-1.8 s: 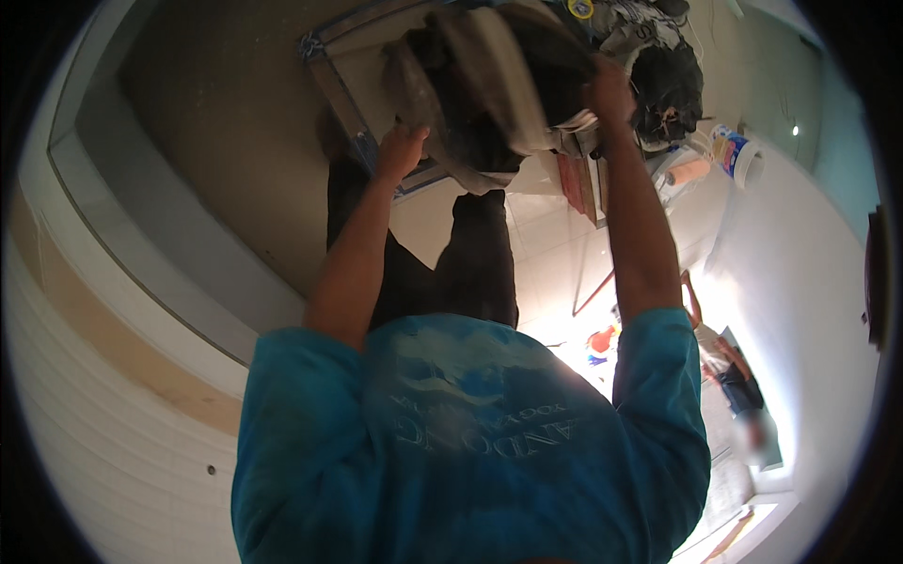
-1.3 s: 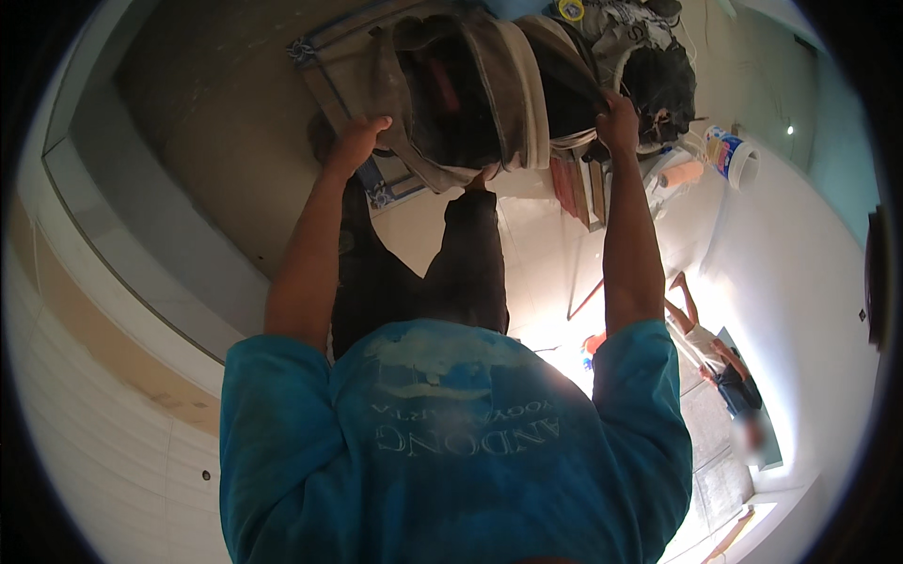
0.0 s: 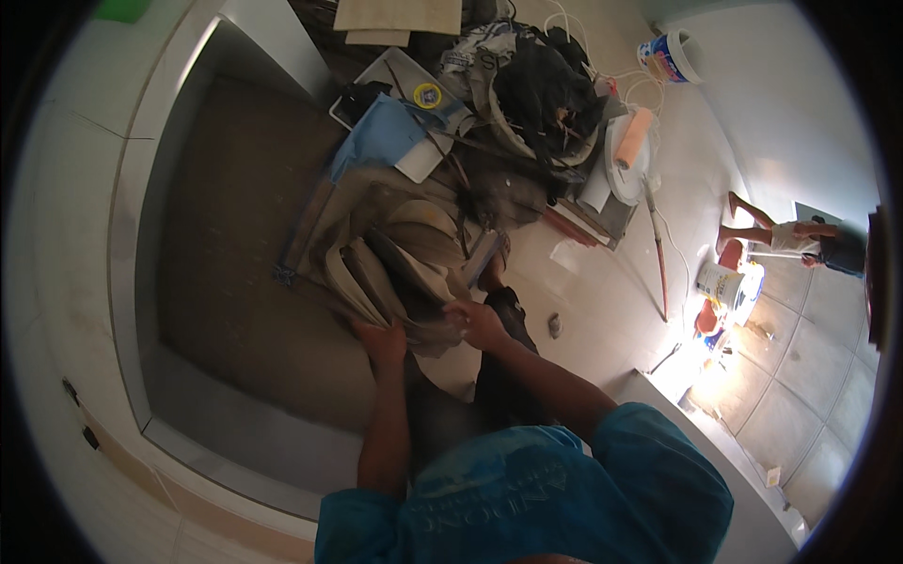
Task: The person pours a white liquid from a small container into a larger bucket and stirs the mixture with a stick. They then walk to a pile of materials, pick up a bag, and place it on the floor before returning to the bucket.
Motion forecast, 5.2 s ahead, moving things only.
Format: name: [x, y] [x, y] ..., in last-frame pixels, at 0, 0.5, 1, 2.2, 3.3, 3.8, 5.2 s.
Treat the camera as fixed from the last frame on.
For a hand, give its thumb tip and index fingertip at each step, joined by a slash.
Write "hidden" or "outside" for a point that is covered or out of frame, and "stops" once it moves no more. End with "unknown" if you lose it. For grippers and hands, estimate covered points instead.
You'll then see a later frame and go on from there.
brown backpack: [398, 268] [393, 265] [405, 246] [389, 245] stops
left hand: [393, 318]/[357, 314] [388, 317]/[356, 323] [410, 289]/[395, 283] [415, 303]/[382, 305] [467, 354]/[468, 354] [536, 330]/[531, 328] [718, 198]/[714, 195]
right hand: [452, 323]/[447, 311] [483, 314]/[483, 309] [525, 322]/[523, 319] [586, 297]/[588, 294] [647, 374]/[645, 371] [641, 404]/[640, 402] [743, 281]/[742, 280]

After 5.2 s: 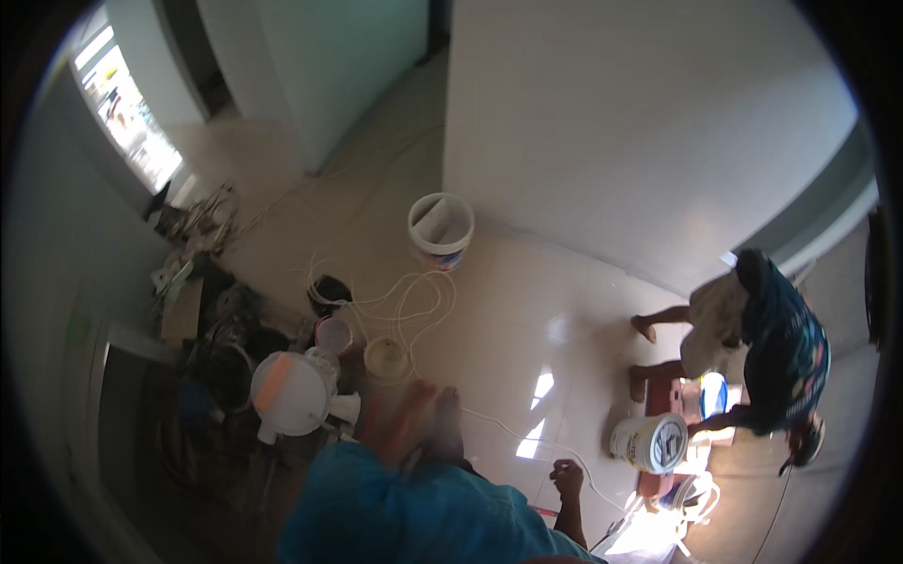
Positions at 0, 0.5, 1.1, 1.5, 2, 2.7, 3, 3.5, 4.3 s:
left hand: [445, 391]/[443, 389] [406, 360]/[403, 363] [409, 354]/[402, 355] [401, 298]/[398, 303] [501, 255]/[500, 259] [641, 431]/[637, 427] [688, 496]/[682, 495] unknown
right hand: [565, 469]/[564, 468] [593, 362]/[592, 372] [584, 271]/[585, 271] [595, 368]/[594, 368] [539, 491]/[536, 500] outside [528, 562]/[520, 561] outside outside

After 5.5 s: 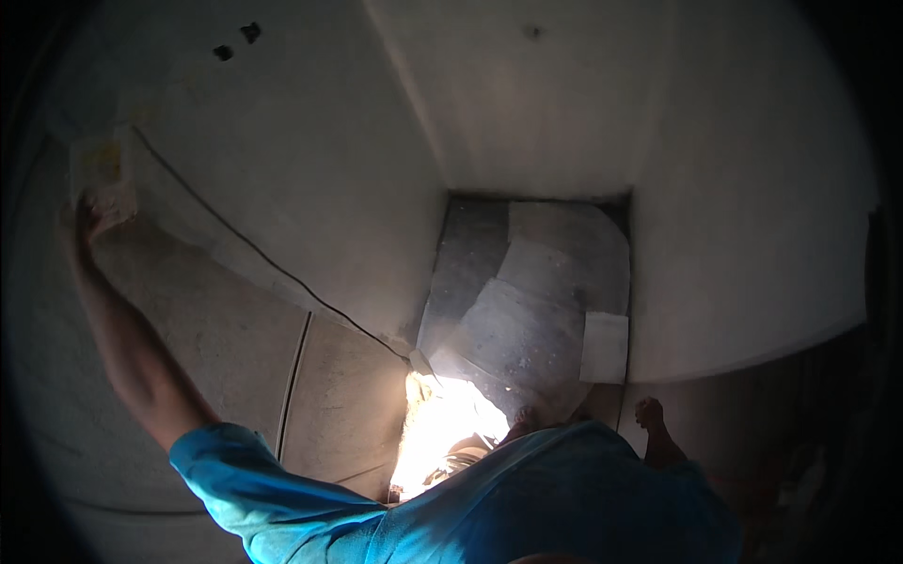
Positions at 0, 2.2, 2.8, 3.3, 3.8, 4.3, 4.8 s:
left hand: [96, 188]/[86, 194] [626, 392]/[613, 391] [651, 419]/[640, 417] [707, 413]/[700, 413] [762, 470]/[758, 471] [775, 500]/[773, 501] unknown
right hand: [638, 405]/[638, 408] [649, 533]/[646, 532] [774, 466]/[771, 467] [660, 559]/[654, 562] outside outside unknown

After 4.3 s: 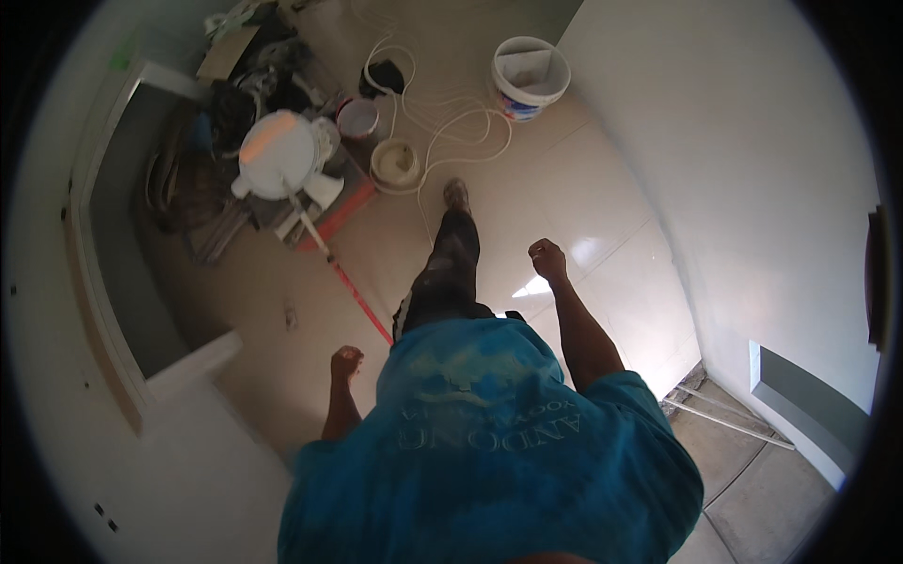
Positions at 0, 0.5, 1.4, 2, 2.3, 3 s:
flat white stirring board: [528, 68] [528, 68] [520, 83] [535, 86] [522, 92] [529, 84]
left hand: [357, 353]/[360, 354] [352, 185]/[362, 189] [427, 215]/[427, 226] [434, 183]/[435, 193] [436, 176]/[437, 187] [434, 175]/[436, 185]
right hand: [535, 251]/[532, 251] [554, 117]/[555, 117] [536, 81]/[534, 80] [534, 82]/[535, 86] [532, 88]/[531, 92] [530, 81]/[531, 81]

